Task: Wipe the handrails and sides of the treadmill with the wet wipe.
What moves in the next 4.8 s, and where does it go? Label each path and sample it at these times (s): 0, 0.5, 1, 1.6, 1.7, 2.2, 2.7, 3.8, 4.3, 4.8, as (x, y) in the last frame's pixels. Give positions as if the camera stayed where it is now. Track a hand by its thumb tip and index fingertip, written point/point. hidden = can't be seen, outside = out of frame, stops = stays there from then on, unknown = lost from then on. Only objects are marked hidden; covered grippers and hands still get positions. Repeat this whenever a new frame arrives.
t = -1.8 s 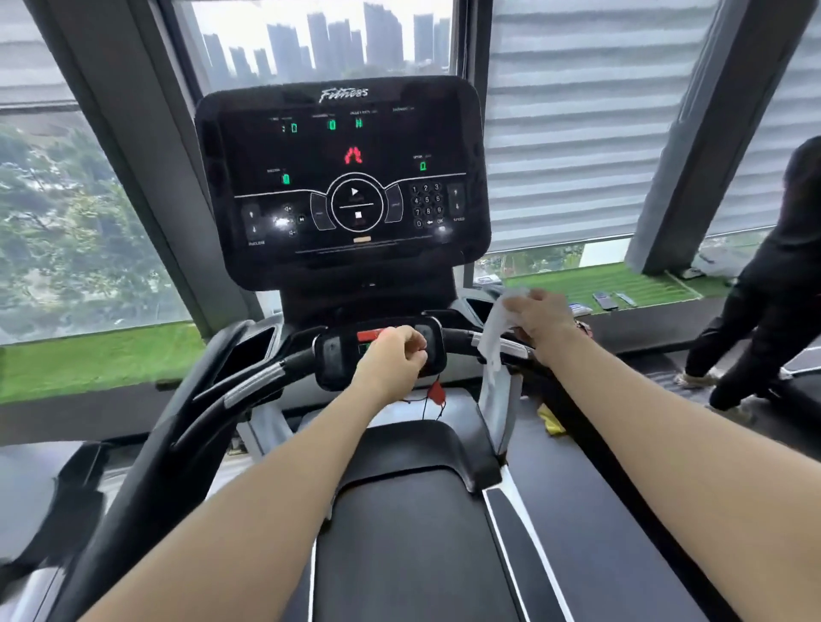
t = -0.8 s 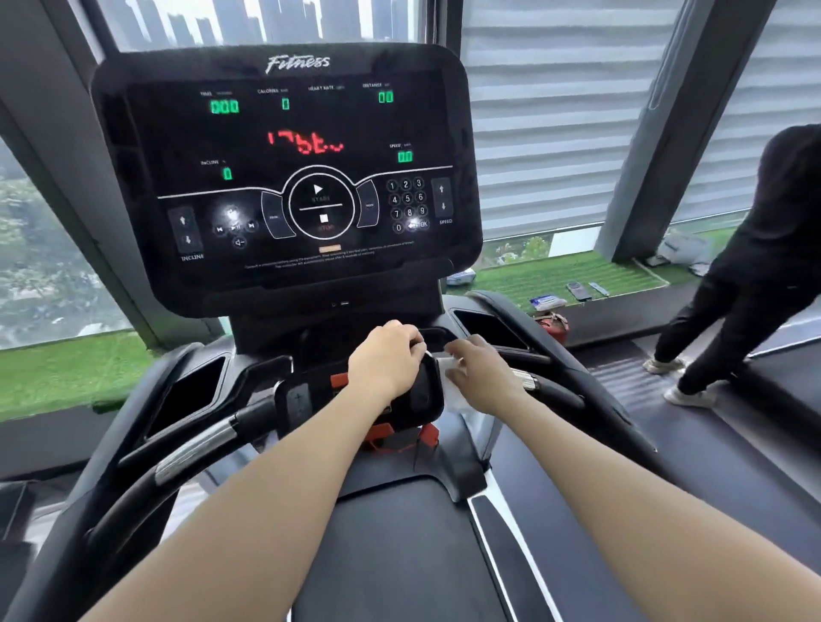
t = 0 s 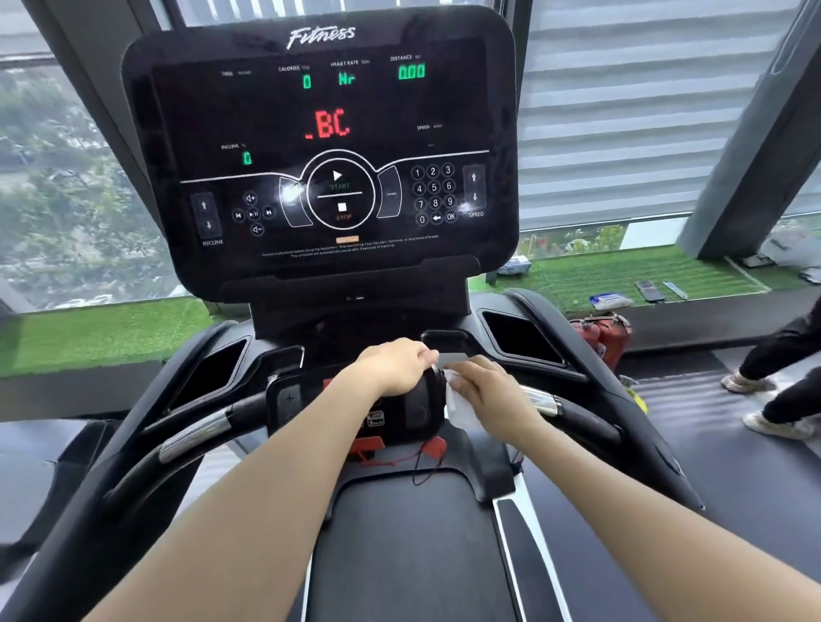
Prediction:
white wet wipe: (454, 395) (457, 404) (444, 395) (445, 388) (443, 393) (440, 371) (441, 366) (451, 378) hidden hidden
right hand: (451, 376)/(445, 364) (464, 373)/(461, 380) (450, 370)/(456, 367) (455, 366)/(454, 382) (445, 360)/(445, 375) (452, 362)/(449, 384) (446, 360)/(437, 376) (460, 362)/(461, 384) (458, 364)/(455, 381) (453, 367)/(440, 364)

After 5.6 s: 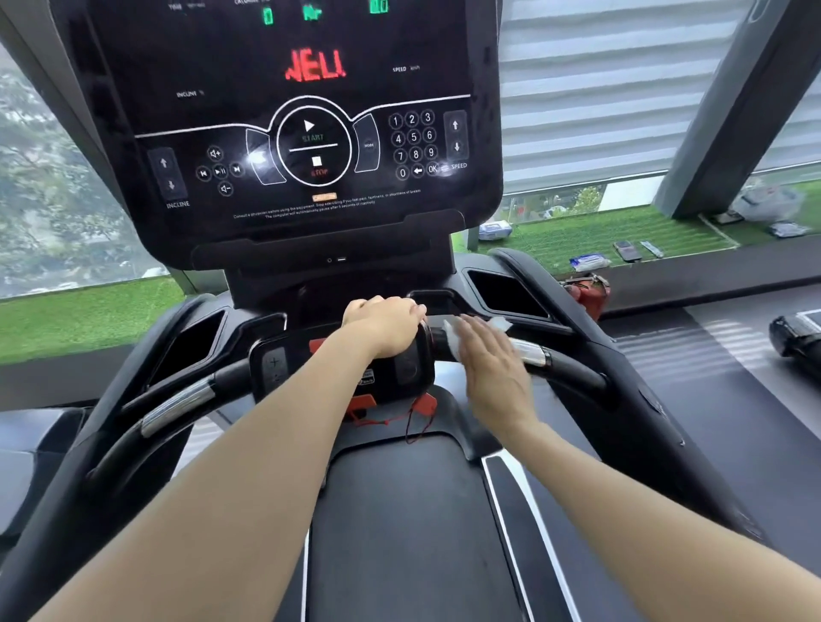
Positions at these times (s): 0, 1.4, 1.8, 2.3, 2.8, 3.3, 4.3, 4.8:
white wet wipe: (462, 336) (475, 343) (427, 322) (467, 320) (465, 320) (466, 319) (517, 340) (532, 339)
left hand: (409, 304)/(424, 313) (406, 302)/(419, 321) (407, 300)/(418, 316) (411, 298)/(414, 310) (412, 298)/(418, 312) (409, 299)/(417, 312) (498, 334)/(499, 336) (500, 336)/(490, 346)
right hand: (472, 353)/(464, 322) (482, 321)/(484, 343) (440, 322)/(432, 322) (453, 360)/(432, 323) (442, 367)/(428, 330) (440, 371)/(427, 327) (525, 346)/(516, 326) (556, 344)/(548, 362)

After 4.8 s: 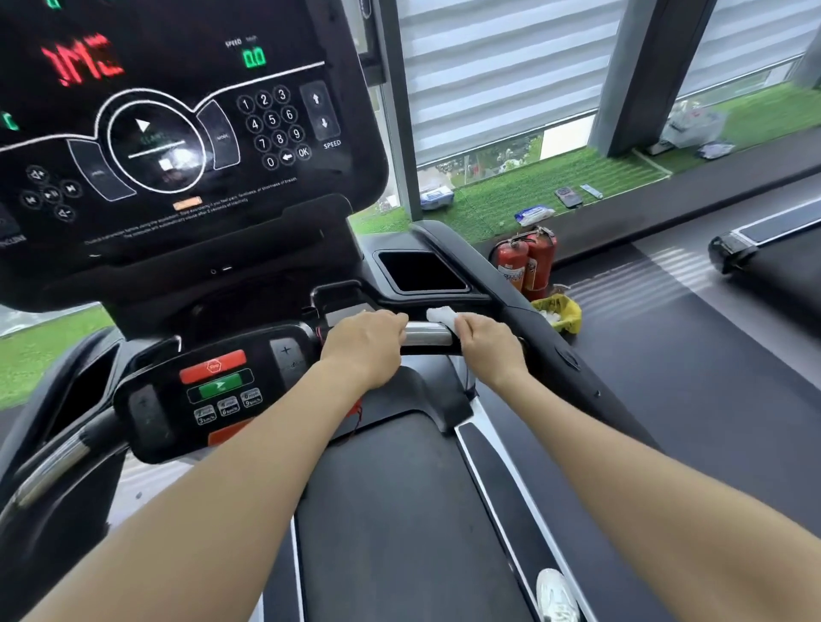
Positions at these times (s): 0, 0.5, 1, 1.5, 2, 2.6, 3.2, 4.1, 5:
white wet wipe: (441, 317) (465, 322) (454, 322) (469, 324) (493, 332) (505, 348) (503, 346) (477, 339) (463, 352)
right hand: (464, 319)/(461, 338) (478, 319)/(481, 342) (472, 312)/(474, 336) (499, 328)/(486, 330) (515, 333)/(508, 328) (531, 358)/(527, 357) (522, 345)/(518, 349) (502, 333)/(482, 321) (489, 351)/(485, 336)

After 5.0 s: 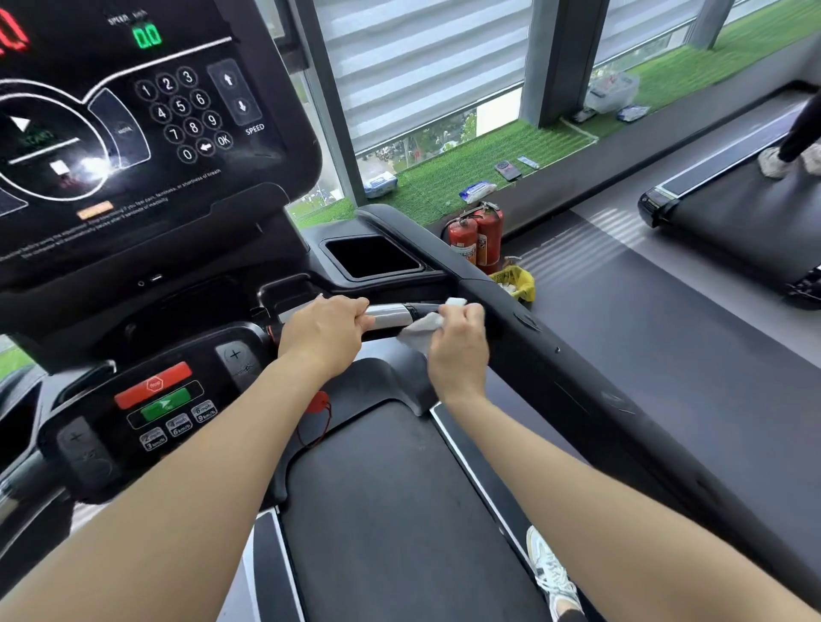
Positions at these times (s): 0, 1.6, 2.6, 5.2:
white wet wipe: (425, 330) (421, 332) (439, 301) hidden
right hand: (450, 325)/(444, 310) (427, 346)/(430, 327) (450, 299)/(442, 301) unknown

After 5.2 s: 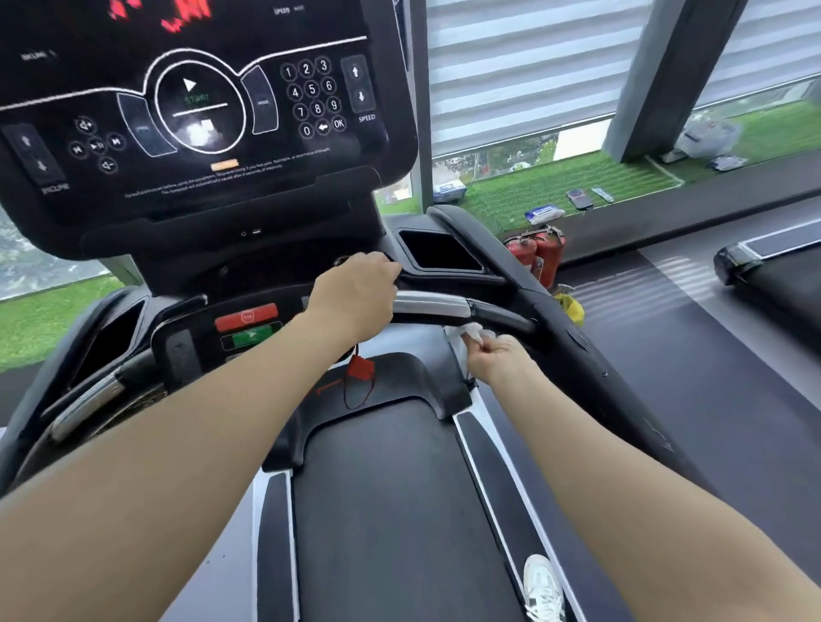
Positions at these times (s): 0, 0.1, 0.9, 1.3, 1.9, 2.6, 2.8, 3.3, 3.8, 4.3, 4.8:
white wet wipe: hidden hidden (540, 317) (500, 297) (374, 283) (185, 261) (123, 300) (70, 336) (124, 362) (126, 349) (152, 336)

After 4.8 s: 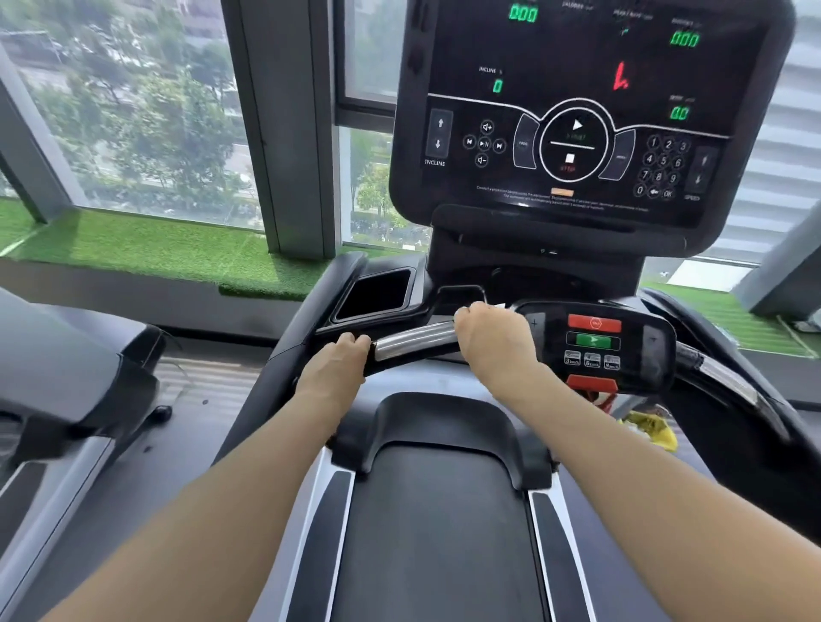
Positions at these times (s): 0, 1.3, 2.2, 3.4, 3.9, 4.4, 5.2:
white wet wipe: (500, 307) hidden (480, 321) (436, 315) (459, 311) (451, 311) (363, 333)
left hand: (358, 374)/(359, 351) (359, 373)/(359, 350) (361, 371)/(361, 345) (312, 386)/(316, 368) (314, 384)/(316, 365) (312, 383)/(314, 365) (280, 403)/(272, 370)
right hand: (481, 339)/(473, 322) (478, 326)/(471, 317) (489, 351)/(479, 320) (418, 346)/(410, 339) (437, 340)/(430, 330) (437, 333)/(430, 331) (343, 362)/(341, 366)

